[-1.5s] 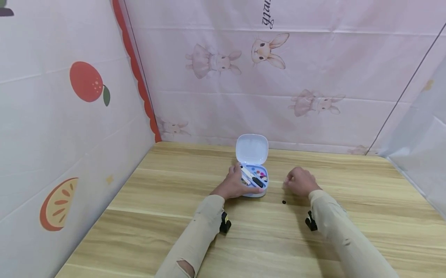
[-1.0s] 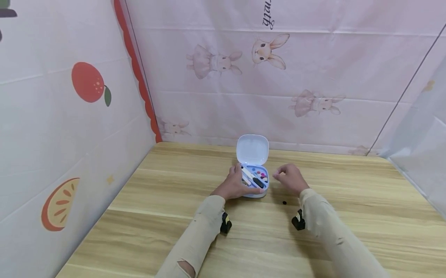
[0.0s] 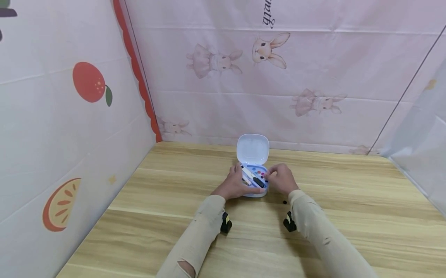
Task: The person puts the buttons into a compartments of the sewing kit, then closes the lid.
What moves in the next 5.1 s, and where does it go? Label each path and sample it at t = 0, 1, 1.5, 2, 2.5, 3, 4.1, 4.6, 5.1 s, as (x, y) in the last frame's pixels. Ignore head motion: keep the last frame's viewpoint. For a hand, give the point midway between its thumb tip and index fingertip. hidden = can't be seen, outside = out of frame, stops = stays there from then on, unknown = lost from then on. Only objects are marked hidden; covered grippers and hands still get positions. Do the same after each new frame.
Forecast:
small black button: (284, 202) (284, 202) (284, 202) (284, 202) (284, 202) hidden hidden (286, 193) (286, 192)
right hand: (262, 176) (262, 176) (271, 177) (279, 193) (282, 200) (282, 199) (282, 194) stops

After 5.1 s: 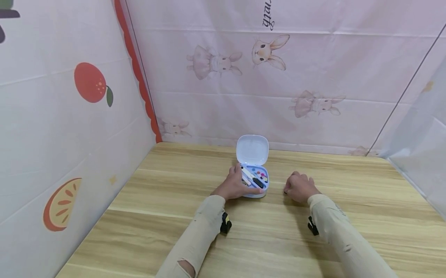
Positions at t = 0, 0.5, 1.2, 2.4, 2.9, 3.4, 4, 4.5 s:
small black button: (285, 193) (280, 179) (266, 175) hidden hidden hidden hidden hidden
left hand: (247, 174) (247, 175) (247, 174) (247, 174) (247, 174) (247, 174) (241, 163) (229, 148)
right hand: (283, 193) (278, 179) (263, 175) (260, 177) (260, 176) (260, 176) (267, 165) (280, 155)

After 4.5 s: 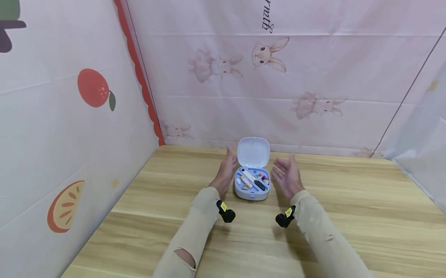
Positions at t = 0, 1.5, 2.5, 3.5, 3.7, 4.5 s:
left hand: (230, 150) (233, 151) (235, 153) (237, 158) (238, 159) (240, 168)
right hand: (281, 156) (275, 154) (270, 155) (265, 161) (263, 162) (260, 172)

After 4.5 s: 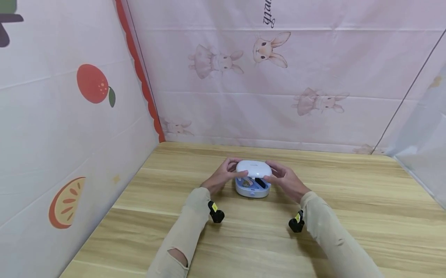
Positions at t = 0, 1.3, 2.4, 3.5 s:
left hand: (241, 165) (245, 168) (251, 174) (250, 168)

